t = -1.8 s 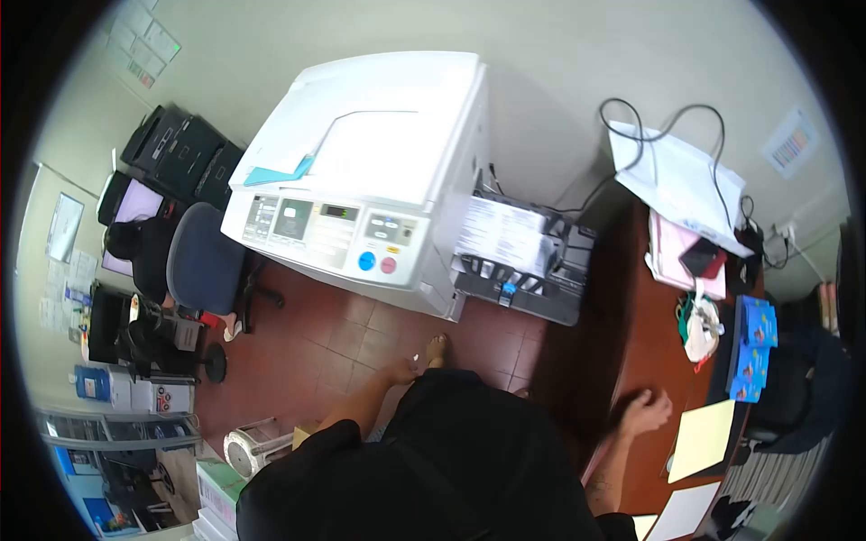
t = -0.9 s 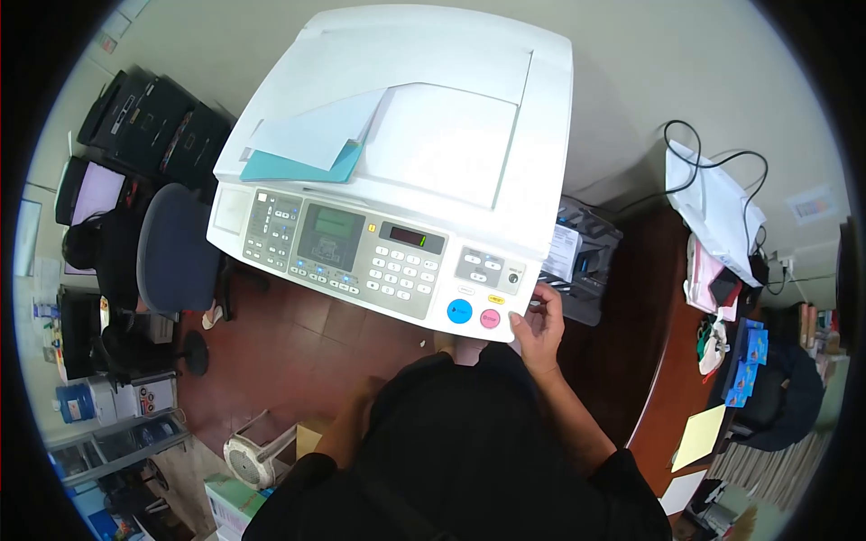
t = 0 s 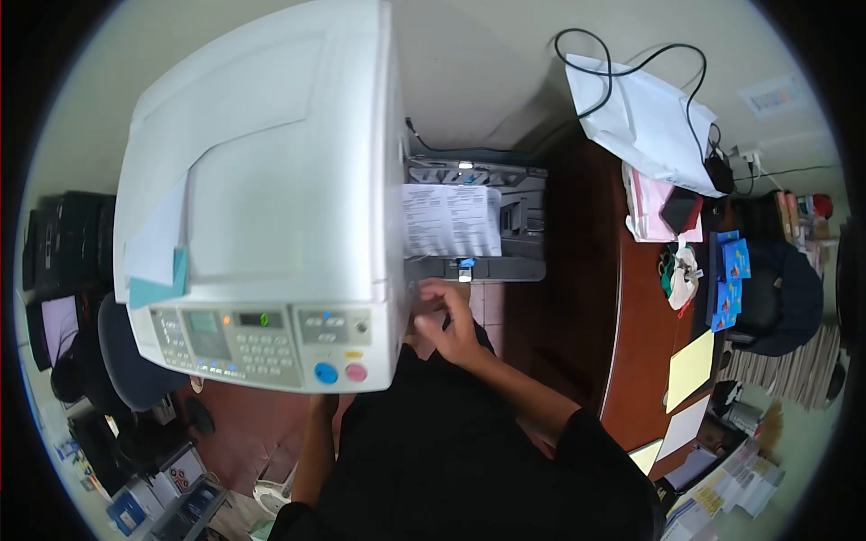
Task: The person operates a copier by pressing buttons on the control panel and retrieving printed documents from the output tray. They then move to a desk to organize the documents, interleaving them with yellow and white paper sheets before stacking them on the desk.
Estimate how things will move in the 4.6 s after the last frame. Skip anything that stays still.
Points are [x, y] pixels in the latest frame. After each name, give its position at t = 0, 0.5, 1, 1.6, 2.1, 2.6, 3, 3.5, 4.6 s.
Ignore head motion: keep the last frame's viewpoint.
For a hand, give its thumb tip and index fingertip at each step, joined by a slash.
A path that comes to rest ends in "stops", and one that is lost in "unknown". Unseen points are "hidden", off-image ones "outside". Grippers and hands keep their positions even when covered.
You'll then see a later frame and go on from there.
stack of white printed documents: [451, 220] [448, 218] [445, 212] [448, 214] [452, 212] [542, 223] [565, 313] [547, 324] [498, 341]
left hand: [322, 360]/[328, 350] [364, 389]/[358, 392] [375, 385]/[368, 389] [386, 395]/[376, 396] [387, 392]/[374, 383] [329, 426]/[304, 414] [294, 396]/[252, 371] [297, 397]/[254, 370] [302, 396]/[254, 367]
right hand: [417, 321]/[427, 290] [472, 200]/[502, 196] [474, 207]/[484, 205] [472, 206]/[473, 195] [473, 196]/[470, 191] [608, 248]/[597, 221] [609, 362]/[607, 339] [599, 380]/[597, 354] [560, 407]/[560, 378]

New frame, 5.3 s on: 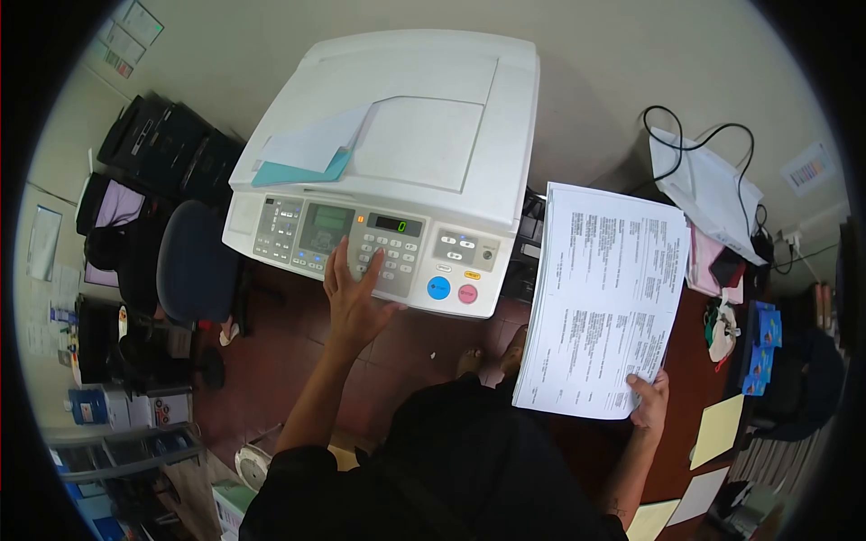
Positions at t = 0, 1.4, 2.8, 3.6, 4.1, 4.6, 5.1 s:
stack of white printed documents: [599, 300] [629, 316] [686, 438] [708, 433] [709, 435] [683, 422] [683, 427]
left hand: [400, 307]/[383, 254] [521, 331]/[508, 255] [695, 414]/[693, 411] [708, 392]/[714, 388] [709, 405]/[719, 401] [702, 387]/[700, 384] [688, 408]/[686, 407]
right hand: [631, 378]/[633, 355] [656, 396]/[657, 375] [686, 450]/[685, 449] [697, 471]/[699, 474] [700, 463]/[707, 462] [687, 452]/[683, 449] [680, 446]/[680, 444]

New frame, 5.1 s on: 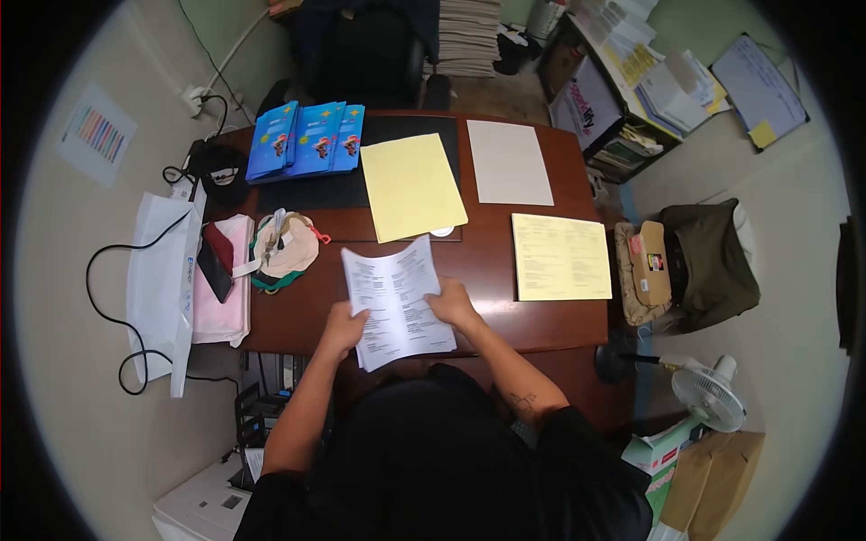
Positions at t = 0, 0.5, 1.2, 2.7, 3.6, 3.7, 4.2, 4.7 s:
stack of white printed documents: [396, 304] [393, 290] [397, 282] [396, 286] [405, 289] [404, 283] stops
left hand: [368, 315]/[370, 308] [342, 318]/[333, 288] [361, 302]/[351, 284] [335, 313]/[346, 306] [366, 302]/[356, 286] [367, 302]/[358, 288] [366, 302]/[354, 286] [365, 302]/[351, 281]
right hand: [423, 296]/[424, 286] [453, 299]/[455, 275] [444, 283]/[449, 264] [460, 291]/[451, 287] [450, 283]/[458, 261] [447, 282]/[456, 261] [469, 251]/[464, 248] [446, 279]/[455, 258]

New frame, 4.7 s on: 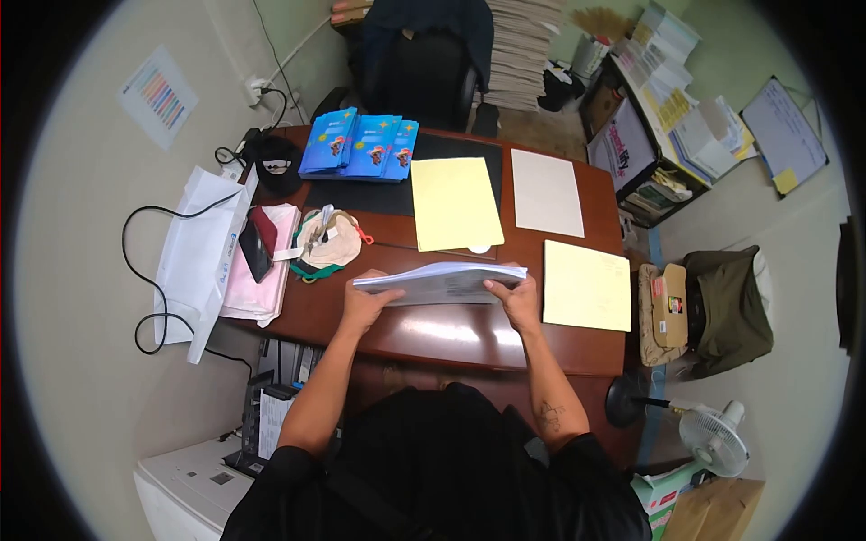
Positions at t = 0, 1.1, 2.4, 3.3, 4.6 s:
stack of white printed documents: [438, 284] [438, 288] [421, 314] [417, 313] [423, 319]
yellow paper sheet: [457, 204] [457, 204] [447, 197] [443, 198] [425, 310]
left hand: [402, 299]/[392, 278] [395, 283]/[387, 277] [390, 327]/[387, 315] [390, 324]/[387, 313] [385, 319]/[388, 314]
right hand: [482, 287]/[492, 269] [479, 290]/[485, 283] [424, 246]/[426, 234] [423, 237]/[423, 233] [493, 372]/[480, 364]

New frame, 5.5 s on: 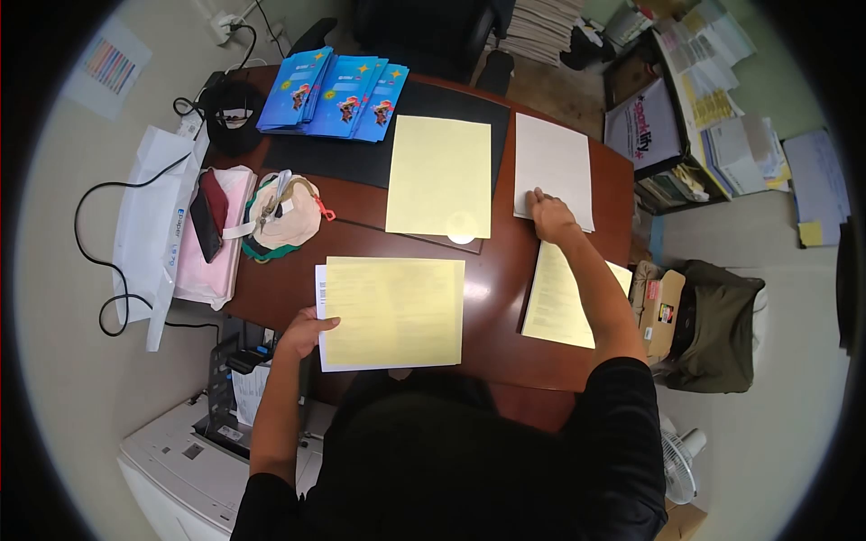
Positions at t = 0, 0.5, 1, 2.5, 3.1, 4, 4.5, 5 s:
stack of white printed documents: [387, 318] [382, 323] [364, 324] [423, 297] [428, 311] [428, 300] [431, 292] [542, 292]
yellow paper sheet: [394, 312] [387, 318] [369, 315] [421, 307] [427, 317] [427, 307] [429, 297] [542, 285]
blank white paper sheet: [553, 170] [567, 127] [464, 321] [422, 281] [430, 308] [430, 295] [433, 281] hidden
left hand: [338, 320]/[342, 310] [332, 329]/[335, 317] [314, 336]/[318, 320] [357, 339]/[347, 321] [379, 323]/[368, 308] [373, 315]/[370, 310] [366, 307]/[366, 299] [482, 301]/[482, 283]
right hand: [545, 216]/[536, 198] [610, 177]/[604, 149] [496, 277]/[500, 284] [490, 321]/[492, 308] [483, 323]/[498, 301] [488, 320]/[487, 311] [489, 320]/[493, 312] [594, 326]/[600, 313]

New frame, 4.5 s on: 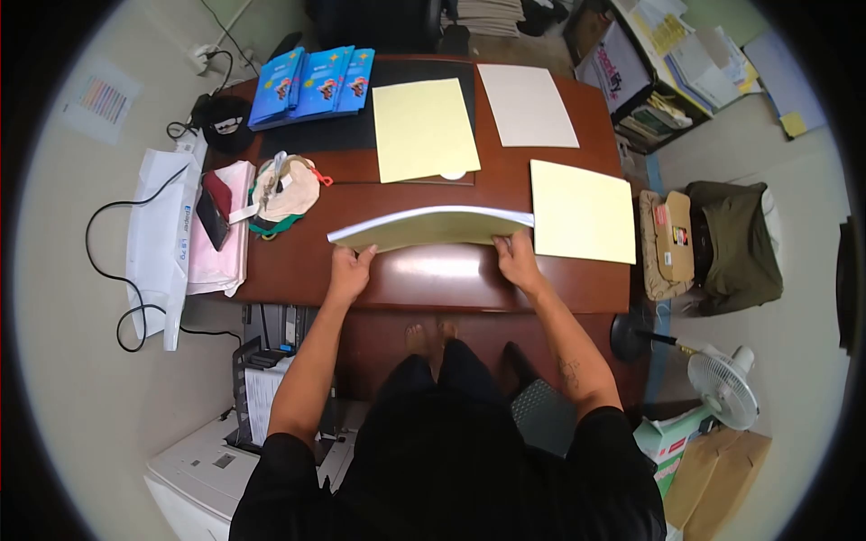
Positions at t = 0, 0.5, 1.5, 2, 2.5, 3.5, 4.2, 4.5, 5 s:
stack of white printed documents: [433, 223] [540, 199] hidden hidden hidden [585, 214] [585, 214] [585, 214] hidden
yellow paper sheet: [433, 231] [539, 194] hidden hidden hidden [583, 210] [583, 210] [583, 210] hidden
left hand: [373, 248]/[371, 241] [481, 211]/[478, 196] unknown
right hand: [496, 237]/[497, 229] [602, 220]/[604, 209] unknown

